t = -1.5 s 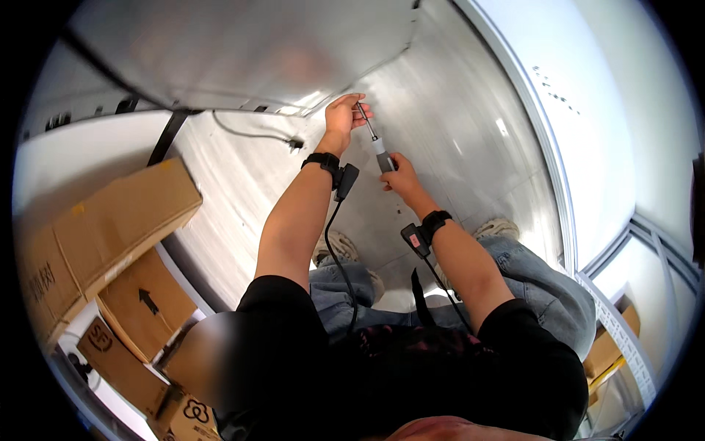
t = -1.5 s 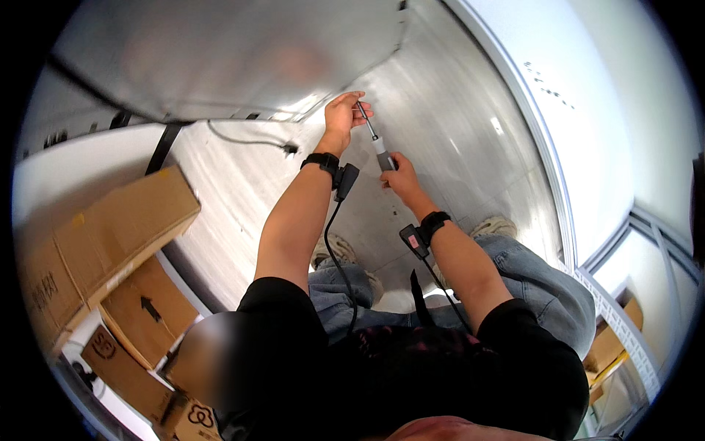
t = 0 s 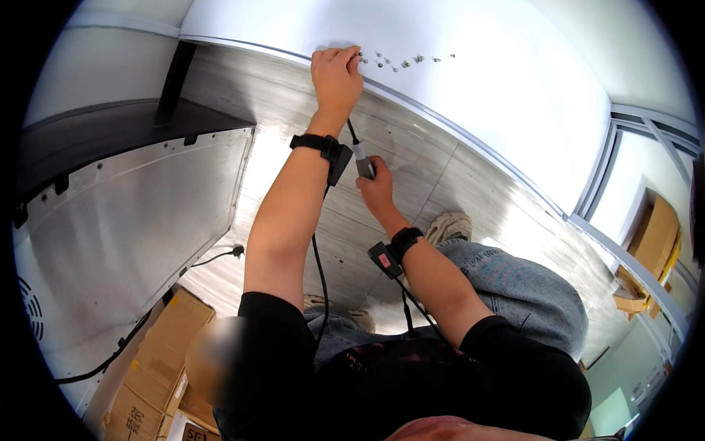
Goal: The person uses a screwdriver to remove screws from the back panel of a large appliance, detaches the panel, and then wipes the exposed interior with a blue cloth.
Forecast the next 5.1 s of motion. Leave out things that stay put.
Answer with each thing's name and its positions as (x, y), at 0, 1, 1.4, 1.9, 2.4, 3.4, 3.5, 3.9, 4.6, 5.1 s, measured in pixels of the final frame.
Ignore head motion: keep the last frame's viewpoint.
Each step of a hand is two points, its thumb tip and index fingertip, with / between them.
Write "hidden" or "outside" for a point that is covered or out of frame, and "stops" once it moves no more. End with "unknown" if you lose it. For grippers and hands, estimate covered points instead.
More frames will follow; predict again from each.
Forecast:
gray-handled screwdriver: (359, 150) (361, 159) (323, 165) (291, 215) (279, 211) stops
left hand: (355, 58)/(357, 49) (376, 59)/(381, 48) (274, 133)/(274, 130) (250, 202)/(258, 193) (246, 199)/(248, 192) stops
right hand: (359, 177)/(364, 164) (358, 175)/(363, 164) (332, 190)/(334, 178) (309, 231)/(306, 216) (294, 227)/(302, 213) (296, 217)/(299, 222) (297, 215)/(300, 222) (294, 218)/(300, 218) (297, 229)/(299, 207) (293, 233)/(295, 214)

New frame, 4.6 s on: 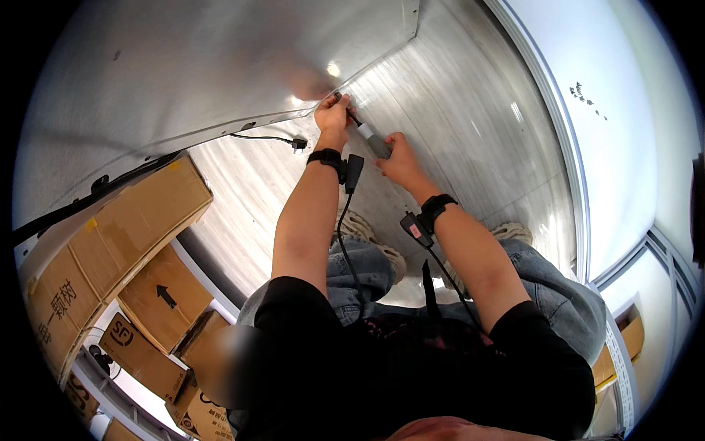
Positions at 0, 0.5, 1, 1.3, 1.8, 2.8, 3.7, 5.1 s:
gray-handled screwdriver: (365, 130) (363, 132) (362, 134) (360, 135) (361, 135) (365, 139) (446, 124) (452, 120)
small metal screw: (336, 95) (336, 96) (336, 97) (334, 96) (335, 96) (336, 97) (434, 69) hidden
left hand: (345, 98)/(342, 97) (342, 99)/(338, 98) (343, 99)/(339, 98) (340, 99)/(336, 99) (342, 100)/(338, 99) (341, 104)/(338, 99) (433, 61)/(439, 67) (431, 70)/(440, 74)
right hand: (374, 158)/(386, 139) (371, 159)/(378, 143) (368, 159)/(375, 147) (371, 154)/(372, 149) (371, 157)/(372, 152) (374, 166)/(377, 148) (445, 149)/(452, 138) (450, 147)/(452, 140)

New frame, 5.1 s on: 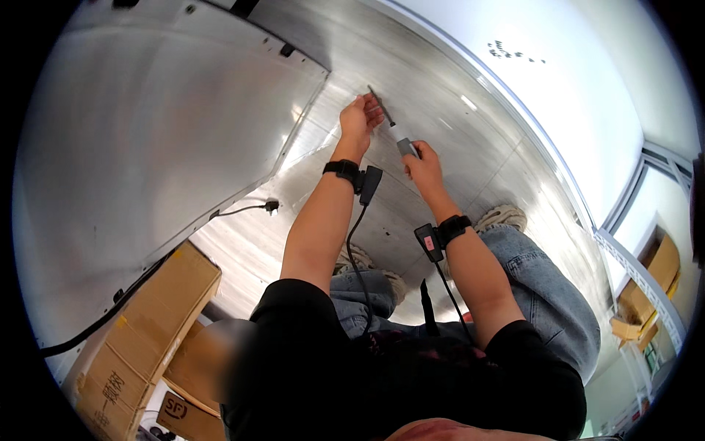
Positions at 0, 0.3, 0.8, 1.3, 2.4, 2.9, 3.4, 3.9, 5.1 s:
gray-handled screwdriver: (398, 132) (360, 143) (353, 134) (354, 133) (349, 137) (347, 139) (347, 139) (348, 138) (351, 135)
left hand: (359, 94)/(370, 93) (325, 113)/(334, 109) (318, 109)/(320, 105) stops
right hand: (404, 159)/(405, 151) (371, 162)/(374, 159) (370, 152)/(370, 153) (372, 155)/(372, 154) (364, 156)/(367, 150) (362, 156)/(366, 151) (360, 157)/(363, 147) stops

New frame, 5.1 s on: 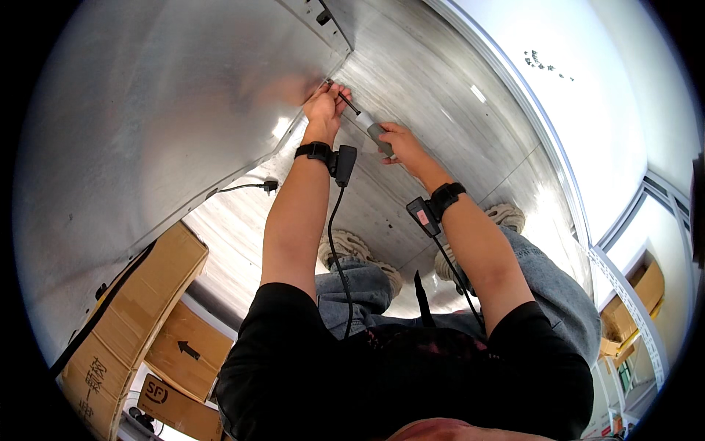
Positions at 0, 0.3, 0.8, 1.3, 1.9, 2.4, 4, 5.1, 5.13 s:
gray-handled screwdriver: (365, 119) (364, 119) (365, 118) (372, 125) (383, 133) (398, 137) (537, 66) hidden hidden
vented sheet-metal panel: (156, 119) (156, 119) (156, 119) (156, 119) (156, 119) (156, 119) (156, 119) (156, 119) (136, 88)
small metal screw: (329, 80) (329, 81) (329, 82) (334, 85) (346, 92) (366, 94) (377, 75) hidden hidden
left hand: (335, 85)/(334, 82) (331, 86)/(333, 81) (329, 83)/(333, 82) (335, 87)/(341, 86) (346, 91)/(352, 91) (362, 90)/(367, 91) (376, 83)/(362, 65) (358, 73)/(354, 68) (357, 73)/(353, 68)
right hand: (372, 140)/(376, 130) (369, 146)/(377, 124) (375, 144)/(383, 127) (378, 151)/(389, 131) (391, 158)/(399, 139) (404, 161)/(409, 145) (519, 81)/(529, 82) unknown

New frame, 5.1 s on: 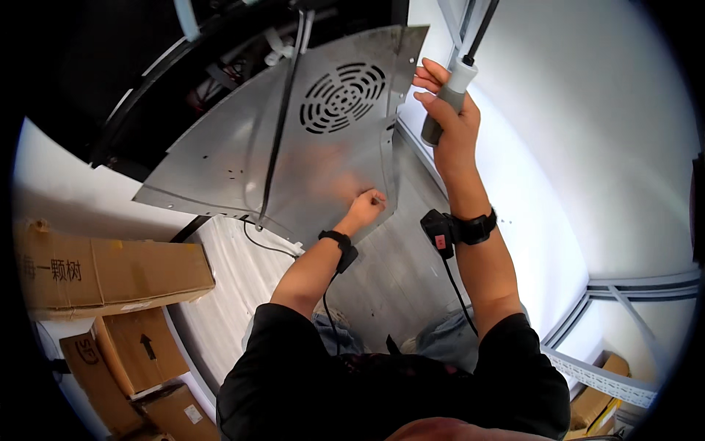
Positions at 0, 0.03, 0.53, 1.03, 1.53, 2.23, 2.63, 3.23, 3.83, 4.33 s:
gray-handled screwdriver: (462, 75) (455, 64) (458, 55) (491, 63) (585, 121) (659, 186) (660, 202) (659, 228) (655, 219) (649, 219)
vented sheet-metal panel: (308, 154) (311, 154) (317, 157) (348, 160) (419, 149) (509, 164) (523, 156) (544, 149) (555, 157) (556, 180)
left hand: (383, 206)/(381, 203) (382, 205)/(381, 202) (394, 220)/(395, 213) (412, 227)/(415, 217) (415, 248)/(418, 237) (396, 270)/(389, 266) (415, 223)/(413, 225) (421, 166)/(426, 170) (434, 126)/(424, 130) (449, 129)/(436, 128)
right hand: (426, 95)/(426, 69) (421, 86)/(422, 59) (405, 59)/(415, 57) (449, 65)/(454, 62) (553, 104)/(555, 105) (653, 160)/(650, 154) (657, 180)/(655, 173) (658, 199)/(654, 195) (641, 196)/(644, 198) (631, 202)/(643, 207)

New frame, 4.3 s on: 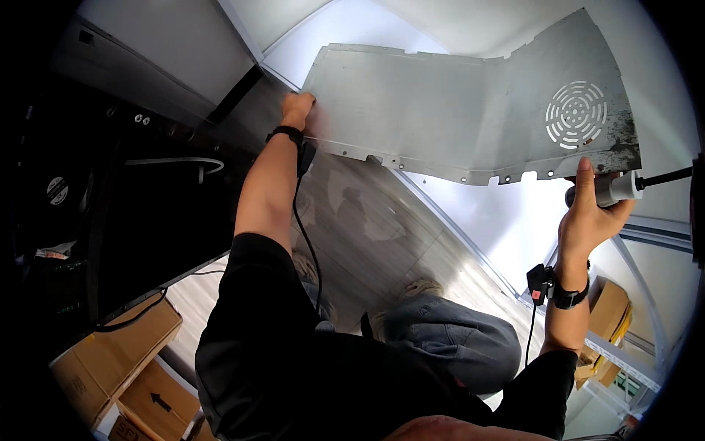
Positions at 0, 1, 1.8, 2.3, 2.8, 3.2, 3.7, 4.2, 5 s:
gray-handled screwdriver: (625, 186) (623, 186) (507, 125) (505, 128) (499, 128) (497, 142) (495, 156) (493, 178) (423, 105)
vented sheet-metal panel: (468, 116) (461, 112) (400, 86) (396, 84) (395, 82) (392, 85) (405, 90) (395, 87) (395, 87)
left hand: (310, 97)/(300, 100) (327, 134)/(348, 121) (312, 106)/(311, 92) (324, 106)/(321, 88) (325, 102)/(321, 81) (325, 103)/(323, 81) (325, 104)/(323, 81) (332, 109)/(331, 86) (366, 87)/(370, 77)
right hand: (587, 158)/(612, 161) (591, 156)/(612, 160) (466, 115)/(511, 114) (469, 120)/(508, 120) (464, 118)/(500, 119) (468, 132)/(500, 135) (472, 152)/(495, 155) (475, 177)/(489, 176) (411, 140)/(424, 112)

